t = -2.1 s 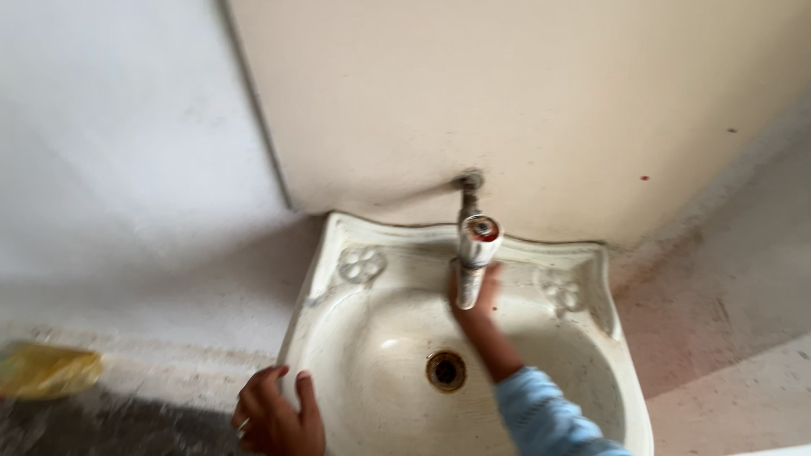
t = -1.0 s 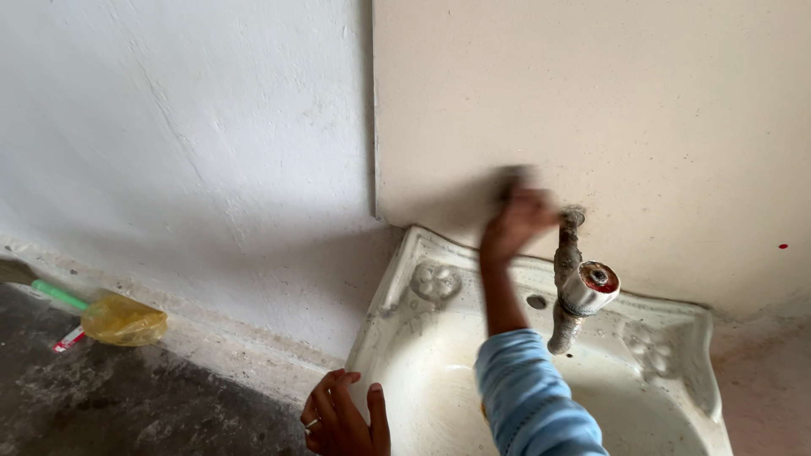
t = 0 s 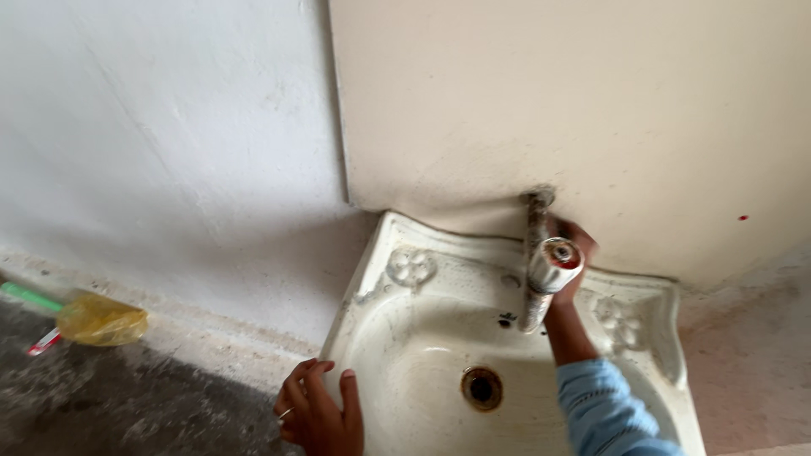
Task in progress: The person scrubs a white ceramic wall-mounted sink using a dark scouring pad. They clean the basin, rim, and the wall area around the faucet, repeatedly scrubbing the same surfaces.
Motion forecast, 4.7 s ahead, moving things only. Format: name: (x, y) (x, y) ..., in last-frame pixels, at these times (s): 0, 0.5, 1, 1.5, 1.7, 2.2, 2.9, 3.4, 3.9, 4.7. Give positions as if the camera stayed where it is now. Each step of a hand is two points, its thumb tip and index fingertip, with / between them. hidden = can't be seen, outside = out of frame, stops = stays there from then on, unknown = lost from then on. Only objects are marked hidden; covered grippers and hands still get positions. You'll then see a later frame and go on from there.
dark scouring pad: (555, 228) (493, 181) (588, 192) (704, 185) (577, 256) (584, 258) (582, 268) (580, 275) (617, 283) (614, 300)
left hand: (346, 374)/(328, 366) (348, 380)/(328, 373) (344, 382)/(323, 372) (336, 381)/(318, 375) (336, 379)/(319, 372) (334, 380)/(317, 377) (332, 382)/(317, 380) (336, 378)/(323, 375) (334, 380)/(322, 380) (326, 371)/(314, 377)
right hand: (543, 231)/(556, 226) (514, 184)/(504, 171) (599, 190)/(586, 176) (674, 202)/(664, 197) (596, 266)/(588, 241) (599, 278)/(583, 259) (456, 281)/(459, 259) (574, 286)/(574, 260) (616, 293)/(612, 279) (621, 323)/(608, 297)

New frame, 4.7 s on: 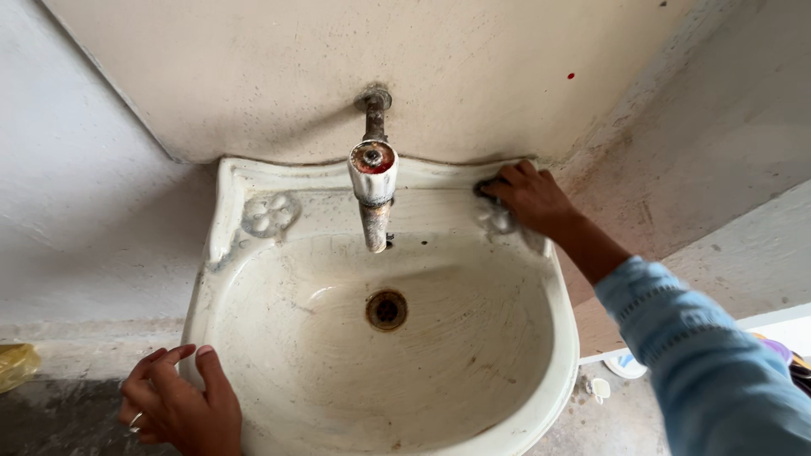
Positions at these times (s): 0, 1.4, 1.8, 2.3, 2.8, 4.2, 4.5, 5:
dark scouring pad: (488, 189) (542, 290) (545, 253) (543, 252) (517, 239) (552, 431) (559, 385) (497, 423)
left hand: (205, 355)/(194, 366) (213, 359)/(190, 363) (211, 360)/(191, 366) (206, 352)/(185, 358) (205, 351)/(183, 357) (198, 339)/(182, 348) (203, 342)/(183, 349) (205, 339)/(189, 341)
right hand: (499, 208)/(482, 188) (553, 282)/(534, 274) (557, 267)/(539, 249) (544, 268)/(529, 256) (513, 246)/(516, 239) (557, 400)/(558, 396) (564, 366)/(566, 360) (484, 435)/(487, 422)

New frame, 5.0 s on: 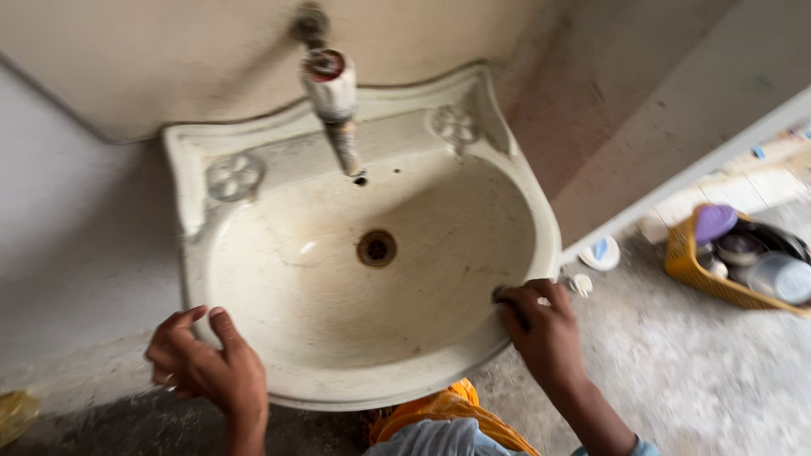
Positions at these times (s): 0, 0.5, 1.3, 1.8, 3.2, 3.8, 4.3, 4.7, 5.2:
dark scouring pad: (509, 304) (256, 298) (220, 260) (198, 237) (351, 133) (359, 205) (403, 154) (410, 158) (397, 129)
left hand: (215, 311)/(200, 318) (165, 401)/(164, 392) (169, 455)/(181, 438) (191, 443)/(205, 431) (232, 395)/(246, 387) (245, 364)/(251, 357) (291, 325)/(270, 320) (295, 326)/(272, 323) (291, 327)/(272, 326)
right hand: (501, 317)/(500, 306) (263, 321)/(266, 305) (266, 360)/(266, 353) (206, 266)/(206, 258) (356, 134)/(349, 120) (358, 202)/(344, 186) (365, 171)/(360, 153) (382, 155)/(384, 146) (388, 122)/(382, 116)

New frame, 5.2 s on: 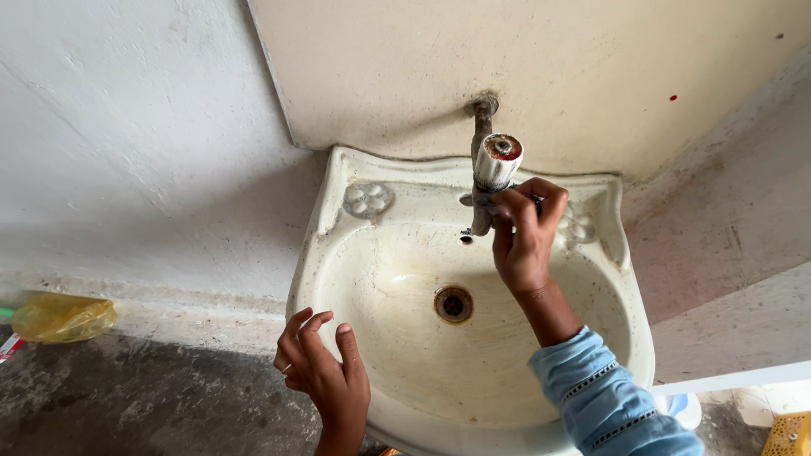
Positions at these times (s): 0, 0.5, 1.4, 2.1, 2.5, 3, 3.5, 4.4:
dark scouring pad: (509, 203) (508, 205) (503, 195) (500, 157) (498, 105) (510, 174) (501, 175) (296, 331)
left hand: (345, 328)/(329, 319) (341, 329)/(325, 318) (326, 322)/(308, 309) (328, 324)/(310, 308) (355, 319)/(328, 309) (374, 321)/(335, 304) (383, 322)/(331, 304) (247, 361)/(241, 340)
right hand: (504, 193)/(502, 188) (504, 182)/(500, 182) (487, 147)/(470, 150) (469, 124)/(458, 135) (447, 160)/(463, 141) (459, 198)/(452, 191) (500, 119)/(491, 126) (327, 332)/(297, 321)

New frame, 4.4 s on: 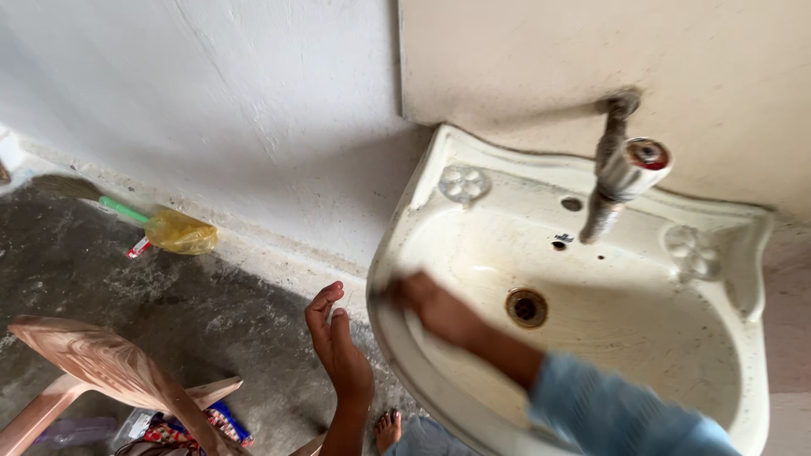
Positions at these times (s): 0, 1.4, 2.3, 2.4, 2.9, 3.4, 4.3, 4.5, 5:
dark scouring pad: (385, 296) (465, 190) hidden hidden hidden hidden (499, 255) (494, 212) (484, 219)
left hand: (341, 312)/(339, 291) (337, 266)/(337, 257) (365, 285)/(363, 276) (367, 288)/(364, 280) (373, 300)/(369, 292) (376, 279)/(370, 266) (367, 301)/(364, 290) (354, 314)/(356, 302) (365, 304)/(367, 290)
right hand: (412, 305)/(388, 287) (487, 210)/(474, 191) (638, 228)/(651, 225) (564, 199)/(578, 195) (586, 197)/(596, 197) (473, 194)/(482, 186) (518, 270)/(507, 253) (505, 233)/(491, 218) (497, 247)/(479, 230)

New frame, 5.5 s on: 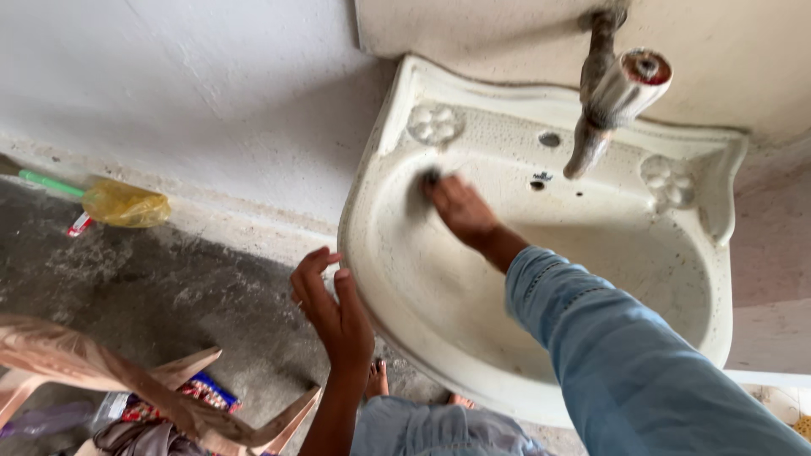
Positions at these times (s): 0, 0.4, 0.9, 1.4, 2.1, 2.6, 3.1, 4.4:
dark scouring pad: (432, 180) (421, 192) (455, 272) (557, 216) (582, 231) (600, 243) (616, 195) (573, 311)
left hand: (342, 272)/(341, 258) (363, 256)/(358, 234) (402, 241)/(392, 216) (553, 253)/(525, 192) (683, 355)/(661, 279) (756, 427)/(720, 376) outside/(794, 422) (452, 277)/(461, 261)
right hand: (440, 206)/(424, 190) (418, 217)/(418, 194) (454, 277)/(439, 259) (546, 238)/(565, 197) (561, 270)/(541, 244) (604, 251)/(573, 230) (617, 190)/(597, 170) (572, 310)/(567, 288)

